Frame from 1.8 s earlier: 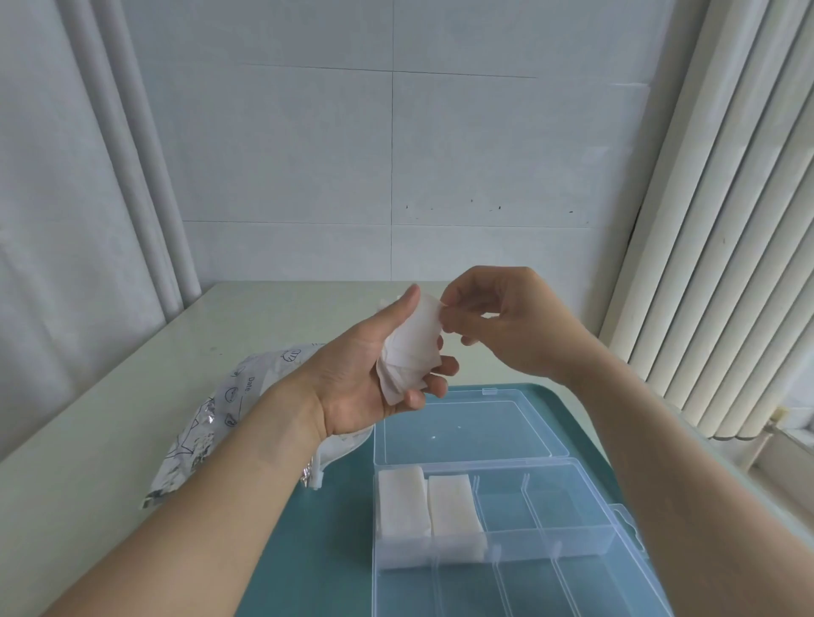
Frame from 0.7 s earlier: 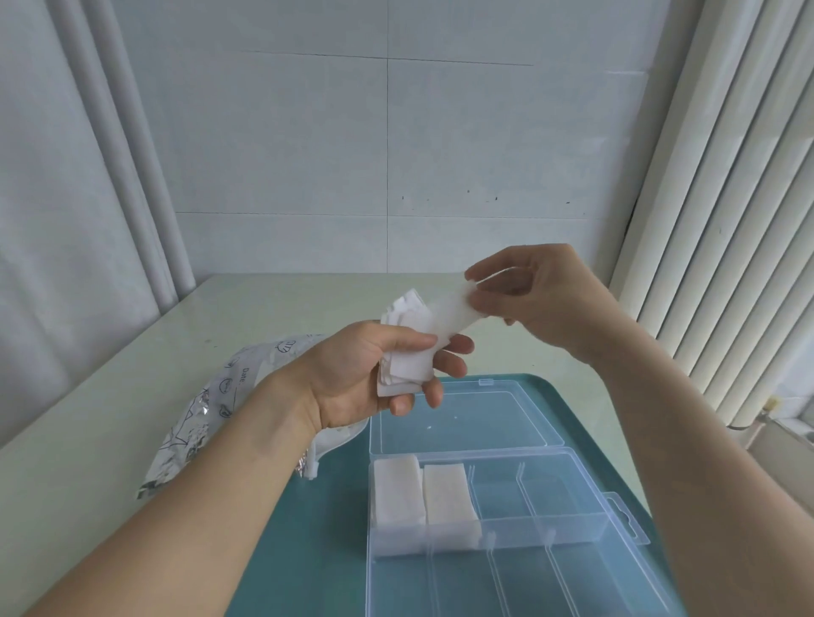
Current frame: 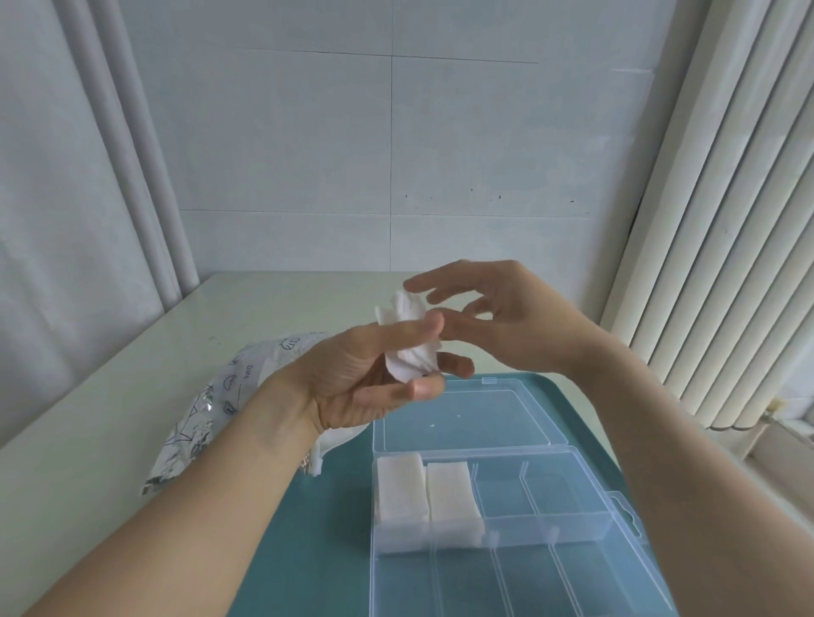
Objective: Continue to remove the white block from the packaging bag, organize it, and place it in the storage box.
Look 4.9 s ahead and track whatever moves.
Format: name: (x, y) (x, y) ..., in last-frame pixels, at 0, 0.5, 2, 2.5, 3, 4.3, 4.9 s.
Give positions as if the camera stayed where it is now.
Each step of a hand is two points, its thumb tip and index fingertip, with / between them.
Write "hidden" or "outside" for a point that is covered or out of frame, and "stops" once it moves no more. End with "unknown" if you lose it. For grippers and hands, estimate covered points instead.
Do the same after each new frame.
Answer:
stack of white cotton pads: (410, 337) (405, 339) (417, 336) (441, 315) (423, 311) (403, 301) (407, 288)
left hand: (455, 332)/(482, 326) (452, 321)/(470, 311) (463, 360)/(473, 340) (433, 320)/(465, 350) (431, 296)/(442, 308) (415, 302)/(415, 297) (416, 287)/(416, 268)
right hand: (429, 318)/(410, 287) (413, 356)/(404, 294) (447, 332)/(449, 322) (473, 304)/(459, 296) (456, 313)/(463, 286) (435, 319)/(440, 285) (432, 299)/(426, 261)

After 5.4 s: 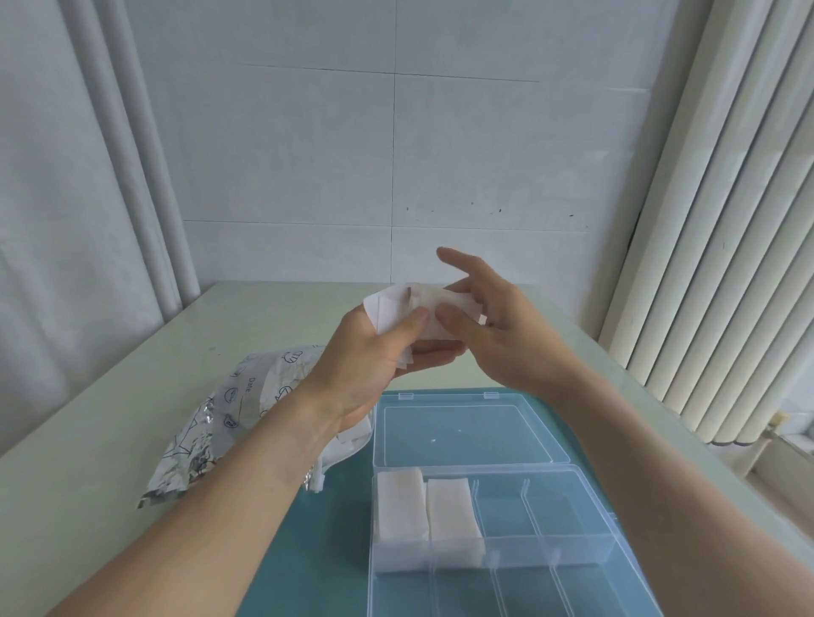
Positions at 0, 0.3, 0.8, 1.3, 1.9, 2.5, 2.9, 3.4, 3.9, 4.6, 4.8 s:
stack of white cotton pads: (420, 313) (443, 310) (413, 328) (418, 347) (431, 361) (421, 363) (421, 360) (419, 368) (428, 380) (504, 394) (455, 491)
left hand: (425, 310)/(447, 301) (400, 293)/(422, 310) (367, 290)/(435, 305) (443, 331)/(452, 322) (439, 326)/(466, 352) (469, 351)/(471, 336) (462, 343)/(463, 341) (470, 356)/(471, 349) (468, 381)/(478, 382) (455, 432)/(454, 439) (396, 483)/(410, 481)
right hand: (444, 305)/(433, 262) (451, 302)/(451, 279) (412, 320)/(421, 332) (458, 296)/(459, 293) (465, 319)/(455, 316) (414, 405)/(396, 320) (402, 405)/(398, 320) (402, 419)/(405, 345) (412, 432)/(411, 381) (499, 387)/(493, 397) (442, 487)/(460, 483)

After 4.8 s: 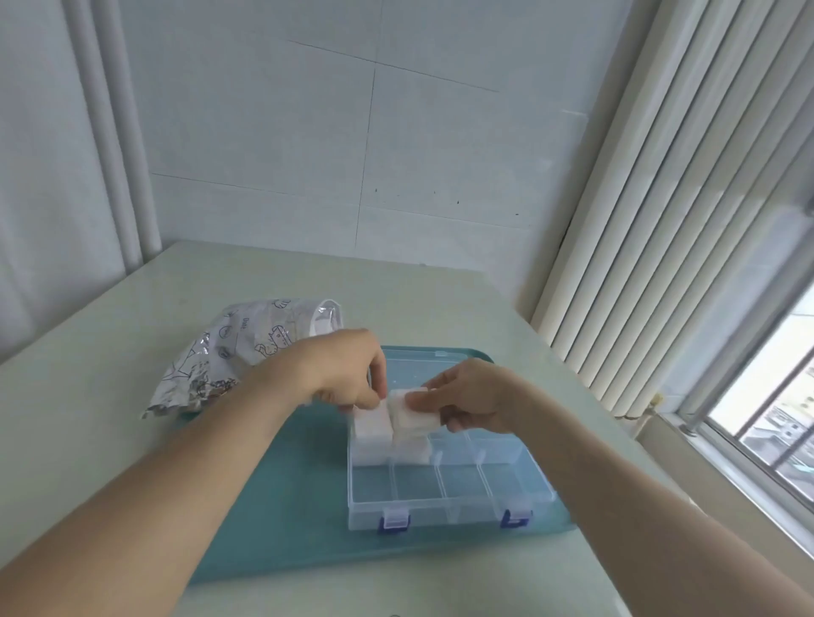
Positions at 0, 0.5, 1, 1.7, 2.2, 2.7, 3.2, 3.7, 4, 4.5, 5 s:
printed silver foil bag: (248, 347) (248, 347) (248, 347) (248, 347) (248, 347) (256, 355) (253, 366) (245, 354) (252, 358) (249, 361) (245, 358)
loose bunch of white cotton pads: hidden hidden hidden hidden hidden hidden hidden (295, 332) (306, 335) (303, 339) (311, 336)
left hand: (370, 402)/(381, 402) (392, 403)/(398, 396) (406, 417)/(406, 391) (405, 419)/(395, 417) (270, 298)/(272, 294) (246, 325)/(237, 333) (247, 334)/(245, 346) (249, 319)/(248, 333) (256, 325)/(247, 314) (262, 329)/(248, 313) (259, 325)/(243, 307)
right hand: (405, 406)/(417, 407) (422, 416)/(423, 405) (423, 424)/(423, 414) (406, 427)/(402, 413) (385, 336)/(384, 330) (314, 352)/(315, 325) (269, 324)/(283, 336) (273, 324)/(309, 303) (307, 337)/(333, 325) (288, 347)/(316, 320) (325, 321)/(334, 329)

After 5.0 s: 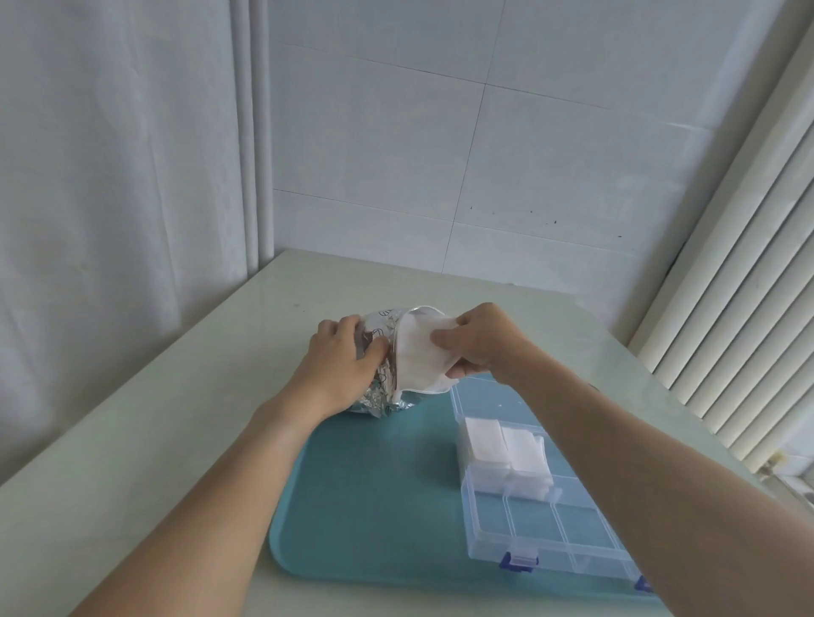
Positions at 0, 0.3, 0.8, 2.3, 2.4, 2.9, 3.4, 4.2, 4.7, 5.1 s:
loose bunch of white cotton pads: (425, 350) (442, 344) (520, 362) (528, 338) (530, 336) (542, 330) (539, 334) (540, 329) (538, 339) (542, 340)
left hand: (382, 336)/(364, 317) (410, 330)/(400, 298) (399, 311)/(409, 304) (523, 340)/(516, 338) (525, 335)/(518, 341) (492, 342)/(495, 332) (518, 324)/(533, 334) (493, 313)/(518, 334) (524, 347)/(536, 341) (519, 327)/(535, 338)
right hand: (440, 337)/(447, 345) (454, 341)/(456, 346) (536, 369)/(531, 371) (536, 328)/(523, 336) (533, 326)/(518, 335) (545, 322)/(530, 327) (544, 323)/(519, 330) (544, 316)/(532, 322) (542, 319)/(511, 329) (544, 323)/(517, 327)

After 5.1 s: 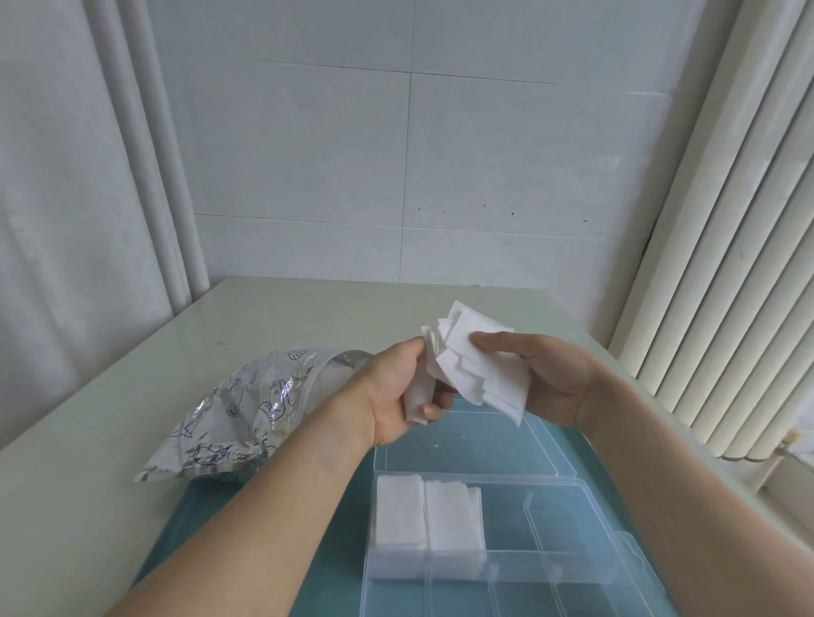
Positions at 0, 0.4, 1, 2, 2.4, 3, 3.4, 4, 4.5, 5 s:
loose bunch of white cotton pads: (473, 363) (488, 354) (479, 357) (452, 359) (430, 360) (459, 363) (453, 363) (442, 338) (469, 344) (460, 362)
left hand: (444, 349)/(461, 362) (445, 362)/(442, 361) (439, 352)/(469, 369) (456, 356)/(460, 354) (430, 357)/(429, 346) (463, 359)/(461, 348) (456, 355)/(456, 343) (433, 339)/(435, 328) (462, 345)/(469, 342) (460, 351)/(464, 343)
right hand: (471, 342)/(448, 347) (488, 333)/(460, 333) (477, 342)/(460, 349) (475, 360)/(484, 353) (505, 326)/(505, 333) (471, 339)/(481, 337) (463, 343)/(478, 337) (478, 320)/(491, 326) (486, 309)/(509, 313) (483, 374)/(472, 355)

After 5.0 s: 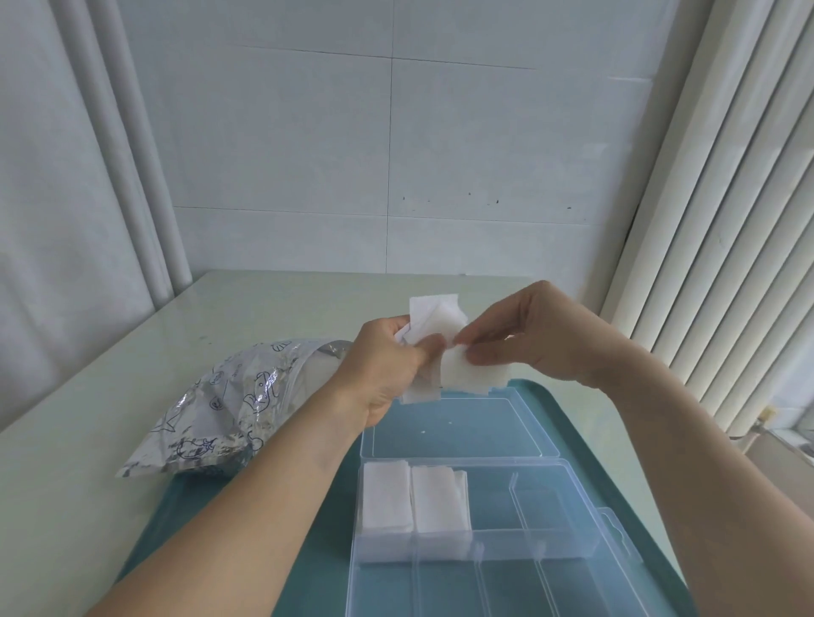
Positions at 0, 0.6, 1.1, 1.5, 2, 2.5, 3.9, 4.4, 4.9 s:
loose bunch of white cotton pads: (445, 349) (427, 319) (440, 324) (435, 326) (442, 331) (443, 327) (444, 335) (441, 336) (461, 377)
left hand: (444, 337)/(448, 329) (422, 316)/(430, 304) (425, 314)/(450, 303) (429, 324)/(445, 299) (421, 309)/(458, 308) (404, 310)/(436, 310) (440, 346)/(439, 330) (415, 351)/(435, 326) (452, 399)/(464, 392)
right hand: (468, 359)/(456, 341) (476, 293)/(472, 308) (460, 298)/(461, 322) (441, 323)/(446, 327) (437, 328)/(455, 326) (457, 311)/(464, 304) (472, 326)/(459, 317) (469, 323)/(458, 311) (465, 359)/(455, 353)

